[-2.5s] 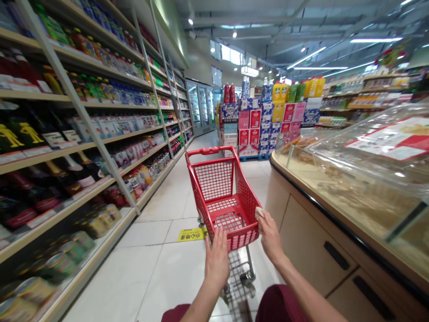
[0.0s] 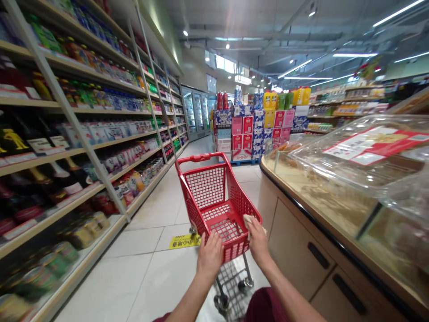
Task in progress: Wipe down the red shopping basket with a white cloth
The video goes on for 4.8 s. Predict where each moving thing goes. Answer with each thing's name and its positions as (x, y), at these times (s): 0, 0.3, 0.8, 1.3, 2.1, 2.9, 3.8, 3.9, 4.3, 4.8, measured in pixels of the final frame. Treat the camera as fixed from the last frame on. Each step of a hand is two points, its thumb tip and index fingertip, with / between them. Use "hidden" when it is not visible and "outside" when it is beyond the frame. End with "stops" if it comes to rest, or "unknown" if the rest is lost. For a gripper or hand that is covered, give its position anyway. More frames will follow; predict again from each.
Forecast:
red wheeled shopping basket: (217, 206) (216, 204) (215, 205) (214, 208) (208, 214) (209, 213) (209, 214) stops
white cloth: (249, 219) (239, 222) (231, 229) (259, 217) (239, 214) (240, 212) (263, 237) (266, 242) (264, 235) (252, 221)
left hand: (221, 244)/(223, 240) (214, 248)/(216, 232) (218, 242)/(219, 243) (235, 234)/(233, 228) (212, 231)/(214, 215) (215, 238)/(217, 219) (219, 239)/(219, 220) stops
right hand: (248, 234)/(241, 222) (242, 237)/(234, 224) (239, 241)/(230, 232) (265, 226)/(256, 220) (249, 226)/(240, 213) (250, 225)/(241, 212) (270, 252)/(263, 240) (270, 251)/(264, 239) (269, 246)/(261, 233) (259, 245)/(252, 231)

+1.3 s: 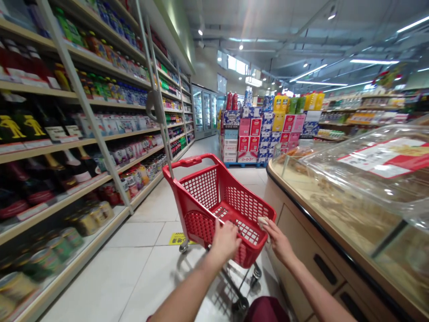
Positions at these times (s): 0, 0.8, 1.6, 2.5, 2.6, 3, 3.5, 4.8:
red wheeled shopping basket: (219, 208) (212, 214) (213, 214) (213, 215) (215, 216) (216, 215) (216, 216) (219, 219)
white cloth: (263, 222) (243, 217) (245, 216) (267, 244) (270, 249) (268, 242) (256, 226) (214, 241)
left hand: (239, 238)/(236, 231) (215, 232)/(218, 216) (218, 239)/(220, 220) (222, 241)/(223, 221) (222, 241)/(223, 221) (222, 242)/(223, 221) (223, 244)/(224, 222) (182, 236)/(188, 216)
right hand: (270, 232)/(261, 225) (253, 231)/(244, 216) (254, 230)/(246, 215) (273, 260)/(266, 247) (274, 259)/(267, 246) (273, 254)/(265, 239) (262, 251)/(256, 236) (220, 252)/(211, 242)

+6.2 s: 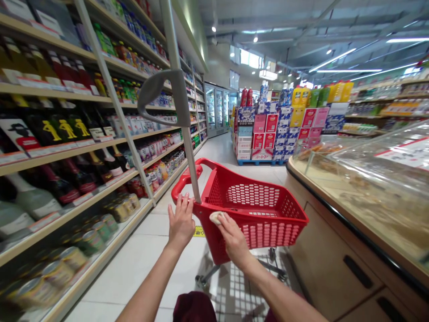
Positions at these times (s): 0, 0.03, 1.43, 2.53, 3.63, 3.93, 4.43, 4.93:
red wheeled shopping basket: (244, 211) (243, 210) (242, 207) stops
white cloth: (217, 217) (219, 214) (265, 224) (291, 224) (257, 209) (291, 212) (279, 210) (266, 210)
left hand: (189, 218)/(193, 199) (189, 218)/(193, 199) (232, 226)/(234, 208) (236, 229)/(239, 210) (237, 231)/(239, 211) (238, 233)/(239, 212) stops
right hand: (226, 235)/(216, 225) (229, 234)/(219, 224) (273, 237)/(265, 225) (298, 243)/(290, 227) (269, 224)/(259, 209) (288, 222)/(282, 210) (287, 226)/(279, 211) (277, 225)/(267, 210)

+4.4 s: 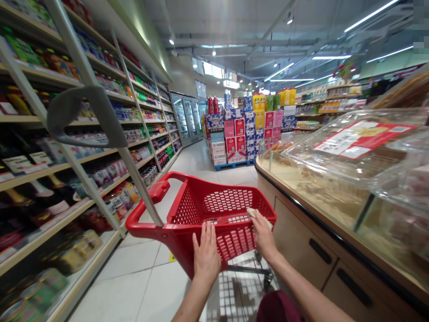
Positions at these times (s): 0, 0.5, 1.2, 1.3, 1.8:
white cloth: (252, 213) (239, 216) (263, 210) (251, 212) (232, 218)
right hand: (261, 227)/(252, 213) (251, 228)/(240, 216) (260, 221)/(254, 212) (255, 225)/(247, 215) (240, 230)/(231, 217)

